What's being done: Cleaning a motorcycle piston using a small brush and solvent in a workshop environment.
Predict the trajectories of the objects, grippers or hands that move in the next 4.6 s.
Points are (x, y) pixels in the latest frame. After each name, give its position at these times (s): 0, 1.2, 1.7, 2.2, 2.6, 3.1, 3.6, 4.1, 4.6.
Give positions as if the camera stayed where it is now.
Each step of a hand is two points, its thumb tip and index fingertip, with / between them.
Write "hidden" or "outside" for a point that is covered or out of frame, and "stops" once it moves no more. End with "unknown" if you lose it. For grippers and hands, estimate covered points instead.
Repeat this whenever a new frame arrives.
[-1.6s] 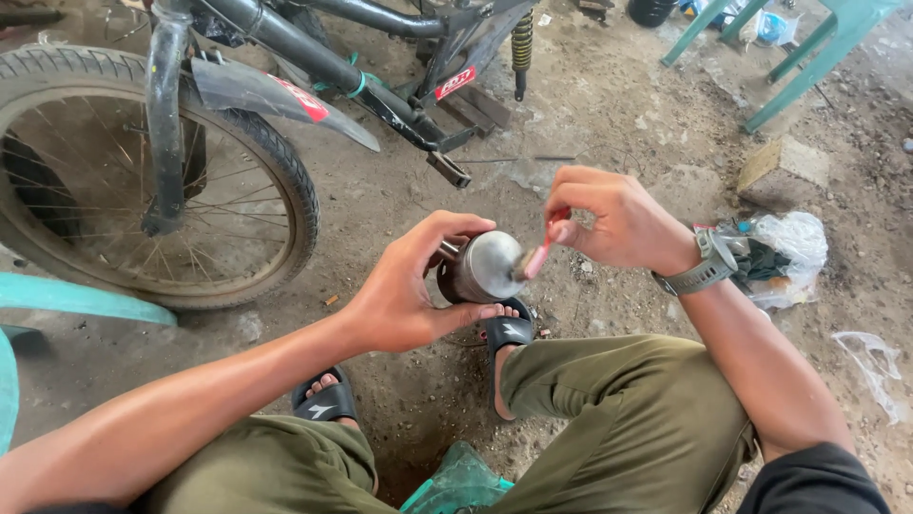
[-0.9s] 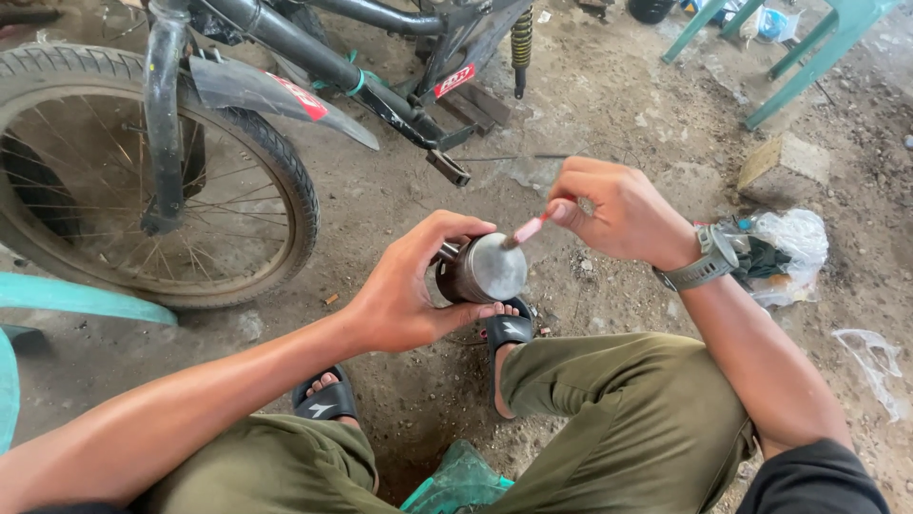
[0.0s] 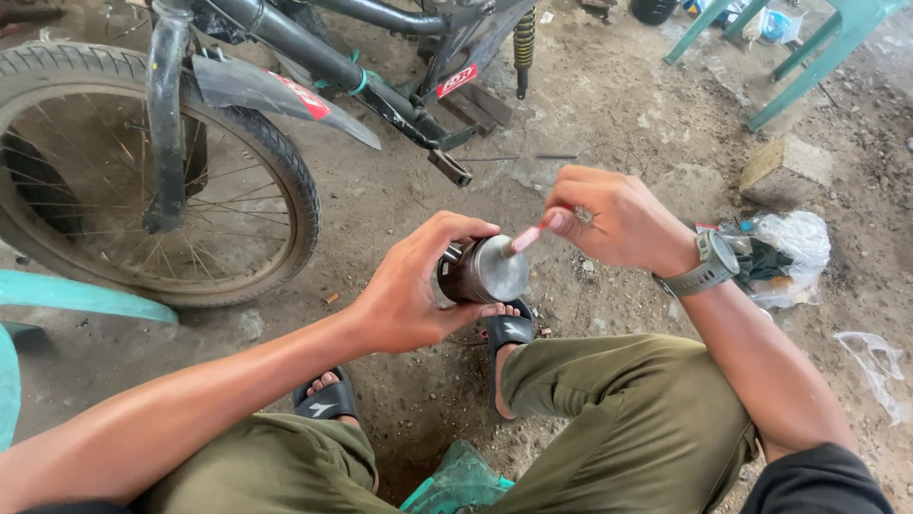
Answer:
metal motorcycle piston with pin: (484, 270) (485, 268) (488, 276) (488, 279) (491, 281) stops
red toothbrush: (546, 226) (558, 221) (553, 227) (551, 236) (551, 244) (550, 248) (556, 234) (550, 250) (552, 251)
left hand: (497, 308)/(495, 226) (491, 301)/(487, 224) (490, 302)/(497, 241) (491, 304)/(499, 254) (492, 303)/(506, 258) (484, 294)/(505, 266) (482, 301)/(508, 272) (483, 307)/(509, 269) (482, 307)/(505, 262)
right hand: (538, 211)/(556, 224) (548, 211)/(550, 223) (543, 216)/(540, 230) (539, 228)/(539, 237) (539, 237)/(539, 239) (540, 248)/(547, 239) (547, 234)/(558, 224) (541, 253)/(546, 237) (543, 258)/(546, 238)

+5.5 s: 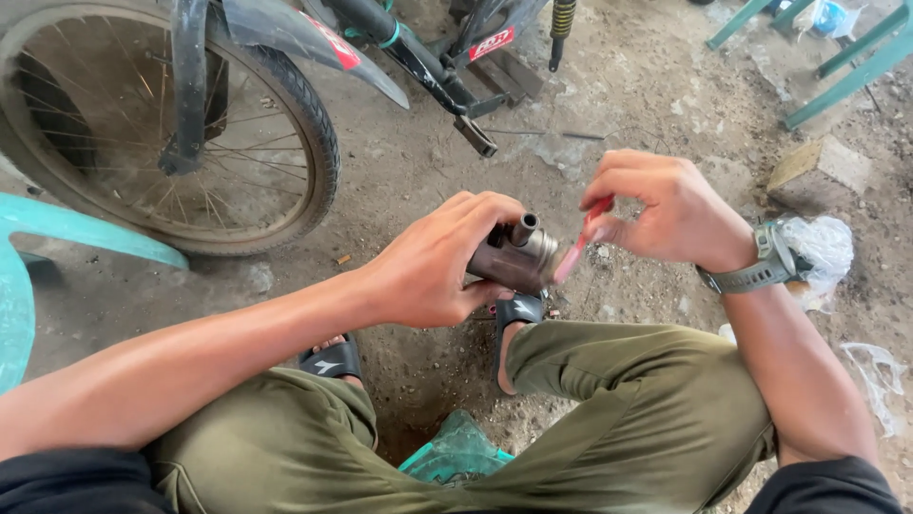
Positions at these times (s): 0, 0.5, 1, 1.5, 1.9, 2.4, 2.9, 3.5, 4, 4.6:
metal motorcycle piston with pin: (514, 258) (511, 244) (511, 246) (511, 245) (512, 246) (512, 241) (511, 238) (517, 246) (524, 243) (524, 239)
red toothbrush: (588, 228) (594, 210) (589, 213) (584, 222) (588, 202) (584, 208) (576, 222) (578, 210) (575, 227) (575, 221)
left hand: (502, 297)/(517, 230) (519, 284)/(513, 204) (522, 284)/(522, 207) (530, 279)/(522, 199) (530, 276)/(517, 196) (532, 274)/(511, 193) (529, 268)/(507, 194) (530, 274)/(523, 207) (518, 278)/(521, 204) (521, 271)/(518, 198)
right hand: (578, 229)/(589, 215) (597, 213)/(597, 196) (582, 208)/(594, 196) (573, 229)/(585, 210) (581, 206)/(592, 195) (577, 206)/(587, 207) (566, 217)/(580, 220) (568, 201)/(584, 211) (566, 220)/(582, 220) (564, 221)/(582, 218)

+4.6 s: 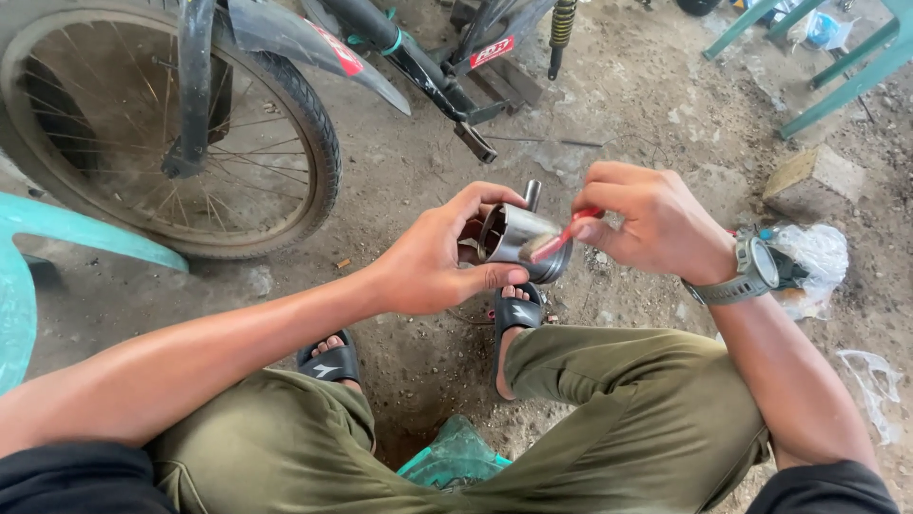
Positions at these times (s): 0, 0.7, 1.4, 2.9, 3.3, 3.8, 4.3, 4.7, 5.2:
metal motorcycle piston with pin: (526, 243) (528, 245) (528, 244) (523, 237) (517, 229) (506, 224) stops
red toothbrush: (576, 226) (581, 208) (582, 214) (580, 216) (574, 218) (562, 197) (562, 196) (566, 200) (575, 191)
left hand: (523, 275)/(521, 203) (525, 278)/(523, 205) (523, 276)/(520, 204) (523, 265)/(515, 199) (517, 257)/(510, 191) (505, 254)/(492, 193) (505, 251)/(491, 190) (505, 252)/(492, 187) (506, 258)/(498, 188)
right hand: (566, 226)/(583, 223) (579, 206)/(593, 211) (576, 222)/(589, 215) (568, 225)/(590, 217) (568, 228)/(589, 214) (561, 211)/(592, 191) (561, 209)/(587, 189) (564, 215)/(599, 182) (578, 208)/(610, 180)

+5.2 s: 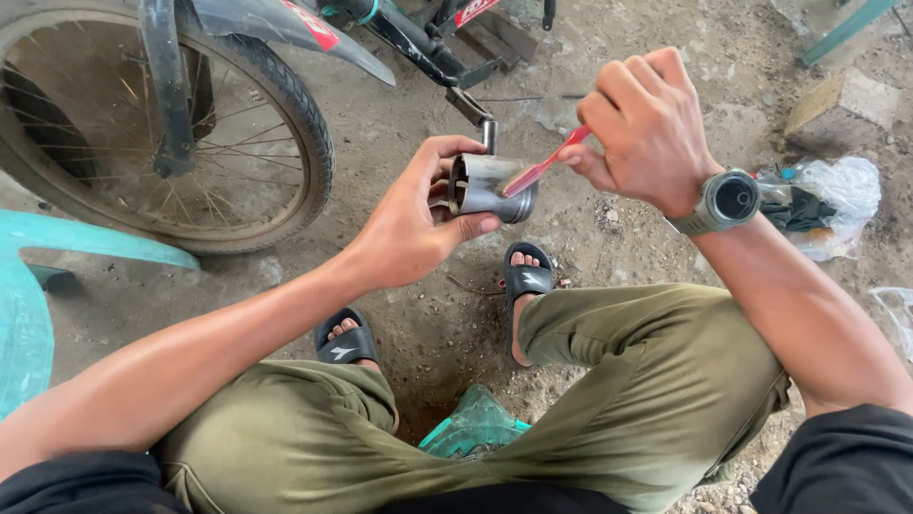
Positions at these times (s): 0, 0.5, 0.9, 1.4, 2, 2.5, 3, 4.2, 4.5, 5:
red toothbrush: (565, 147) (565, 153) (567, 151) (650, 81) (662, 72) (571, 149) (565, 140) (570, 159) (570, 152) (570, 139)
right hand: (567, 164)/(603, 130) (570, 165)/(586, 148) (571, 160)/(587, 156) (688, 56)/(627, 155) (707, 30)/(656, 126) (576, 159)/(587, 164) (571, 147)/(593, 159) (571, 149)/(587, 175) (571, 146)/(590, 172) (571, 134)/(594, 160)

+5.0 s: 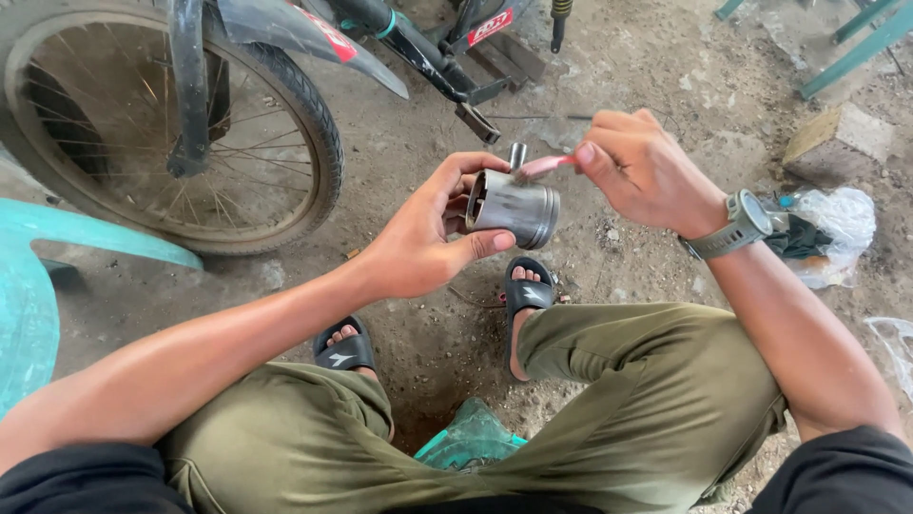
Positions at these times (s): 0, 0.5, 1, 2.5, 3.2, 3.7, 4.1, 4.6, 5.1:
red toothbrush: (578, 157) (574, 157) (574, 173) (578, 184) (576, 197) (589, 181) (582, 189) (589, 181) (593, 166)
left hand: (511, 235)/(503, 162) (510, 235)/(505, 165) (508, 234)/(503, 163) (505, 236)/(501, 170) (506, 230)/(502, 167) (506, 229)/(501, 166) (503, 215)/(501, 172) (499, 210)/(502, 174) (507, 236)/(508, 179)
right hand: (579, 153)/(600, 179) (577, 152)/(597, 182) (573, 164)/(592, 195) (581, 185)/(579, 175) (566, 205)/(577, 189) (581, 187)/(588, 173) (571, 191)/(585, 180) (581, 185)/(591, 174) (588, 163)/(593, 154)

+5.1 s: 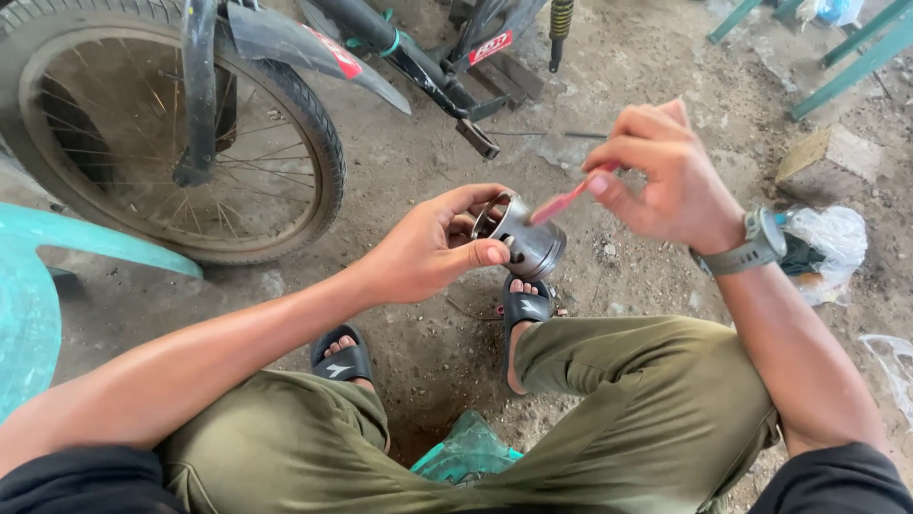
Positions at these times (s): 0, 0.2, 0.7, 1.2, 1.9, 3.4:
metal motorcycle piston with pin: (521, 237) (524, 243) (522, 243) (496, 220) (502, 238) (500, 228)
red toothbrush: (589, 183) (584, 190) (574, 211) (588, 170) (557, 196) (560, 196)
left hand: (507, 249)/(508, 194) (512, 263)/(511, 193) (520, 282)/(520, 196) (488, 216)/(491, 167) (519, 244)/(501, 199) (520, 261)/(492, 200)
right hand: (585, 180)/(590, 171) (580, 189)/(583, 177) (564, 211)/(568, 197) (583, 163)/(584, 166) (549, 191)/(551, 191) (552, 195)/(555, 189)

